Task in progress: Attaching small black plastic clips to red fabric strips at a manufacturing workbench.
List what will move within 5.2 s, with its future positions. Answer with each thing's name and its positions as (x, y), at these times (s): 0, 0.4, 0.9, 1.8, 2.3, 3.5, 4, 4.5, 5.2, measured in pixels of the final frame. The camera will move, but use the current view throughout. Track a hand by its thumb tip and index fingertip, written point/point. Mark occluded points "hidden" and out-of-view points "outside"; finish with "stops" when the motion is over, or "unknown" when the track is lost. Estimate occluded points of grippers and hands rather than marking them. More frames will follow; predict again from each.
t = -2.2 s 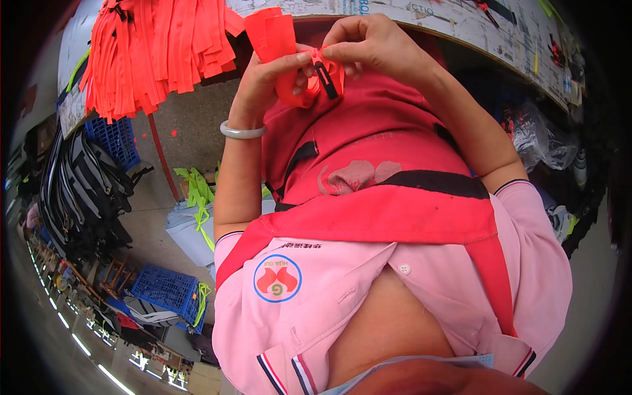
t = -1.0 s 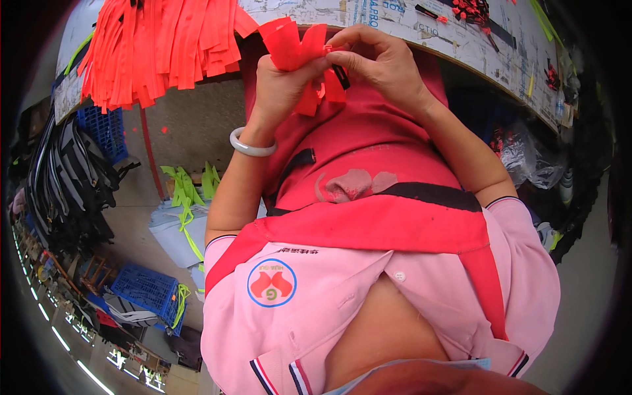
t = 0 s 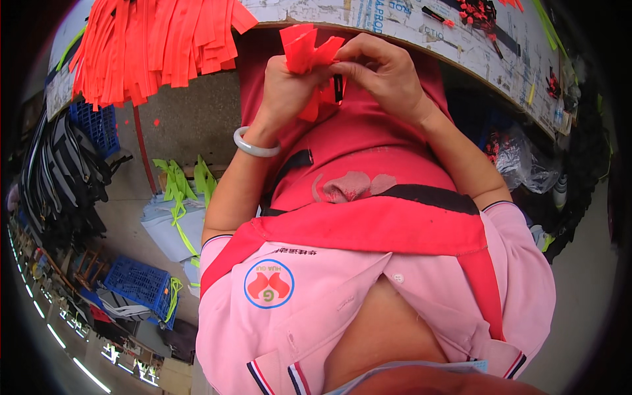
bunch of red fabric strips: (303, 59) (301, 53) (346, 55) (287, 50) (287, 51) (334, 62) (330, 48) (335, 59) (322, 38)
red fabric strip: (331, 61) (340, 72) (363, 56) (346, 38) outside hidden hidden hidden hidden
black clip with red tip: (338, 86) (343, 72) (366, 52) (344, 74) outside stops
left hand: (331, 69)/(331, 65) (335, 55)/(336, 51) (361, 38)/(367, 39) (298, 21)/(302, 21) (298, 34)/(304, 33) (349, 50)/(349, 46) (346, 46)/(346, 44) (350, 54)/(350, 49) (347, 33)/(349, 39)
right hand: (340, 67)/(340, 57) (356, 51)/(351, 54) (371, 32)/(372, 35) (344, 60)/(338, 54) outside (358, 45)/(359, 46) (363, 49)/(362, 56) (358, 53)/(358, 66) (398, 30)/(401, 29)

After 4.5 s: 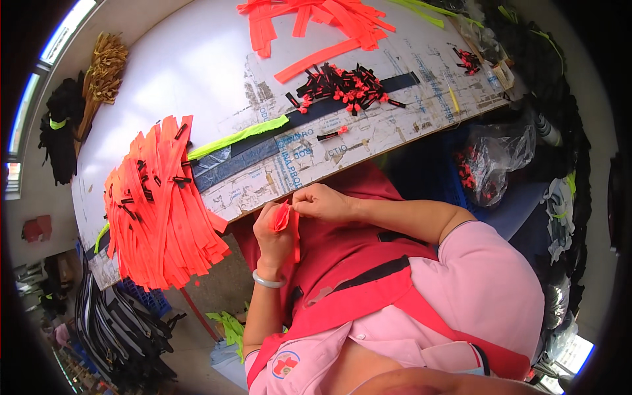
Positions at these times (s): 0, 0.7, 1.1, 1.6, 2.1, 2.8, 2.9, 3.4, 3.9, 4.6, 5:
bunch of red fabric strips: (284, 222) (266, 216) (271, 215) (271, 216) (262, 219) (258, 214) (258, 212) (246, 218) (248, 224) (252, 226) (258, 227)
handful of black and red clips: hidden hidden hidden (357, 86) (361, 84) (345, 130) (338, 152) (330, 197) (335, 204) (327, 209) (327, 192)
black clip with red tip: hidden hidden hidden hidden hidden hidden (307, 130) (276, 199) (281, 205) (286, 207) (302, 181)
left hand: (292, 211)/(290, 208) (279, 203)/(283, 204) (287, 207)/(289, 200) (287, 207)/(289, 201) (277, 211)/(279, 206) (273, 207)/(277, 202) (276, 203)/(278, 196) (262, 206)/(265, 201) (264, 212)/(268, 207) (272, 216)/(274, 210) (276, 217)/(279, 207)
right hand: (295, 209)/(302, 215) (308, 175)/(312, 169) (346, 97)/(366, 69) (349, 82)/(350, 71) (358, 63)/(349, 70) (327, 109)/(327, 126) (311, 137)/(316, 151) (304, 181)/(303, 203) (303, 193)/(296, 199) (298, 194)/(295, 205) (302, 172)/(299, 178)

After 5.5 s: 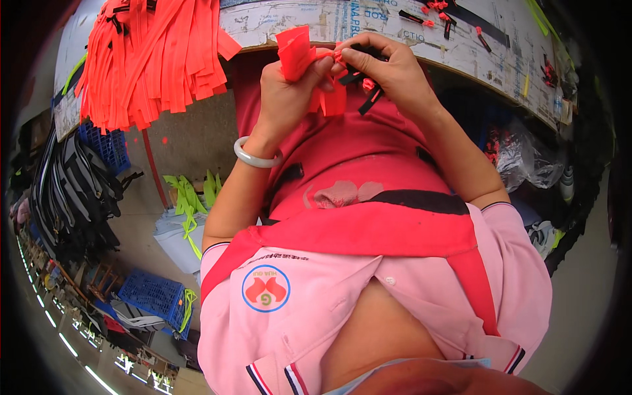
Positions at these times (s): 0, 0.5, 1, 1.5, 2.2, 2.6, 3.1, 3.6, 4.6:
bunch of red fabric strips: (299, 61) (310, 63) (309, 64) (283, 60) (283, 62) (290, 66) (294, 74) (289, 77) (291, 66)
handful of black and red clips: (367, 87) (366, 83) (366, 83) (377, 80) (366, 87) (357, 85) (353, 90) (352, 94) (357, 86)
black clip with red tip: (344, 67) (344, 68) (345, 70) (328, 81) (323, 94) (325, 87) (321, 92) (319, 99) (320, 92)
red fabric strip: (331, 87) (331, 89) (333, 90) (342, 78) (334, 94) (329, 95) (324, 97) (320, 85) (332, 102)
left hand: (327, 59)/(333, 54) (335, 66)/(339, 58) (335, 66)/(341, 63) (317, 65)/(322, 60) (318, 73)/(322, 70) (320, 74)/(324, 71) (326, 78)/(331, 74) (323, 82)/(327, 72) (323, 75)/(329, 68)
right hand: (347, 52)/(340, 53) (345, 51)/(343, 51) (344, 57)/(343, 62) (356, 52)/(351, 52) (338, 77)/(337, 74) (335, 69)/(332, 62) (331, 82)/(332, 69) (330, 90)/(332, 74) (339, 74)/(338, 72)

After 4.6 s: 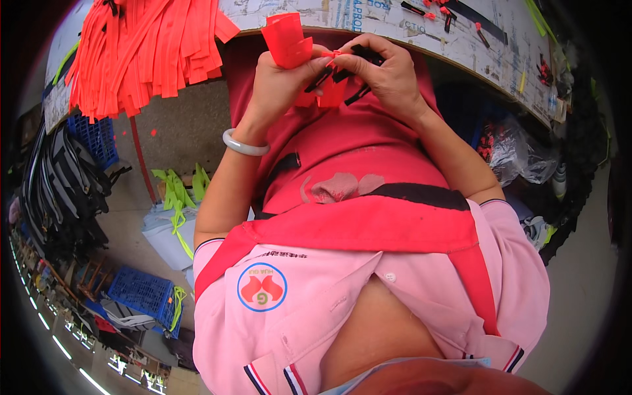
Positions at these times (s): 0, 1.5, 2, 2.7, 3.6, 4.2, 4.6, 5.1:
bunch of red fabric strips: (291, 49) (294, 48) (235, 82) (241, 64) (261, 50) (289, 71) (277, 73) (284, 72)
handful of black and red clips: (359, 71) (347, 79) (311, 4) (290, 50) (325, 45) (328, 80) (329, 72) (334, 66)
black clip with red tip: (321, 76) (321, 74) (269, 11) hidden hidden hidden hidden hidden
red fabric strip: (333, 87) (328, 87) outside hidden hidden hidden hidden hidden
left hand: (325, 59)/(331, 53) (327, 50)/(329, 47) (211, 50)/(219, 44) (267, 55)/(270, 48) (270, 32)/(267, 26) (297, 58)/(296, 55) (297, 62)/(298, 66) (308, 71)/(308, 74)
right hand: (342, 58)/(340, 57) (332, 64)/(328, 64) outside (261, 40)/(258, 41) (297, 24)/(293, 23) (307, 58)/(308, 62) (305, 49)/(306, 57) (309, 39)/(311, 55)

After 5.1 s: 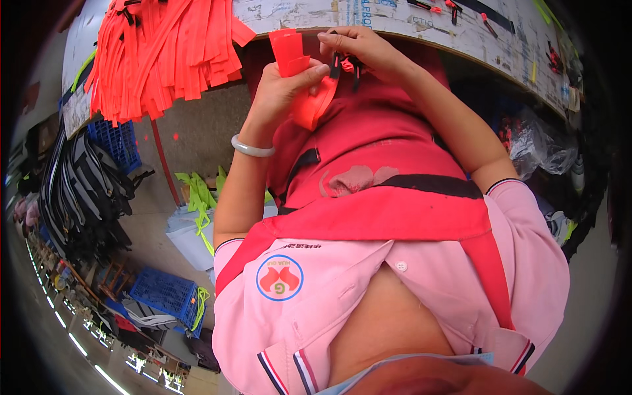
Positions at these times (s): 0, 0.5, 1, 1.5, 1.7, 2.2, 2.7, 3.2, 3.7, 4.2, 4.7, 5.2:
handful of black and red clips: (349, 63) (343, 63) (361, 67) (364, 55) (369, 61) (367, 75) (365, 73) (365, 72) (356, 76) (353, 76) (353, 71) (357, 72)
black clip with red tip: (335, 63) (327, 57) (322, 61) (333, 58) (346, 51) (341, 65) (339, 65) (339, 66) hidden hidden hidden (335, 64)
left hand: (324, 69)/(324, 72) (334, 77)/(329, 79) (321, 73)/(322, 73) (324, 65)/(328, 64) (323, 68)/(331, 58) (324, 64)/(329, 59) (331, 73)/(336, 67) (331, 72)/(335, 66) (330, 71)/(332, 65) (327, 69)/(330, 63) (324, 67)/(328, 60) (326, 65)/(330, 58)
right hand: (322, 39)/(326, 54) (320, 46)/(323, 47) (336, 49)/(332, 55) (338, 36)/(326, 45) (345, 40)/(335, 39) (346, 57)/(337, 57) (343, 65)/(339, 57) (345, 66)/(342, 58) (337, 61)/(330, 58) (332, 64)/(328, 62) (332, 57)/(329, 55) (338, 55)/(333, 55)

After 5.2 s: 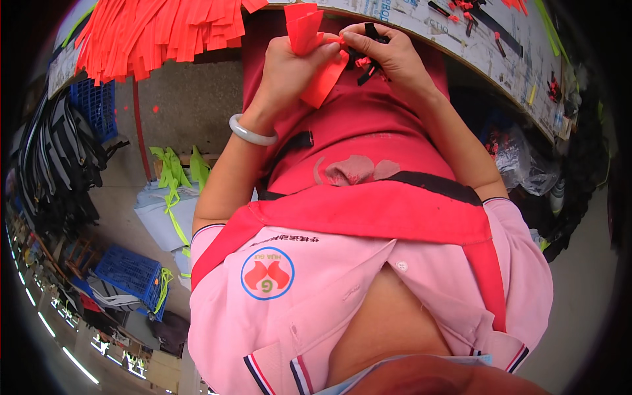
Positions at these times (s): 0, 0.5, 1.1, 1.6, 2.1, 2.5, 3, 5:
right hand: (352, 38)/(345, 39) (346, 38)/(340, 37) (337, 46)/(336, 42) (343, 39)/(338, 39) (347, 33)/(341, 33) (342, 39)/(337, 35) (345, 36)/(338, 33) (347, 45)/(347, 54)

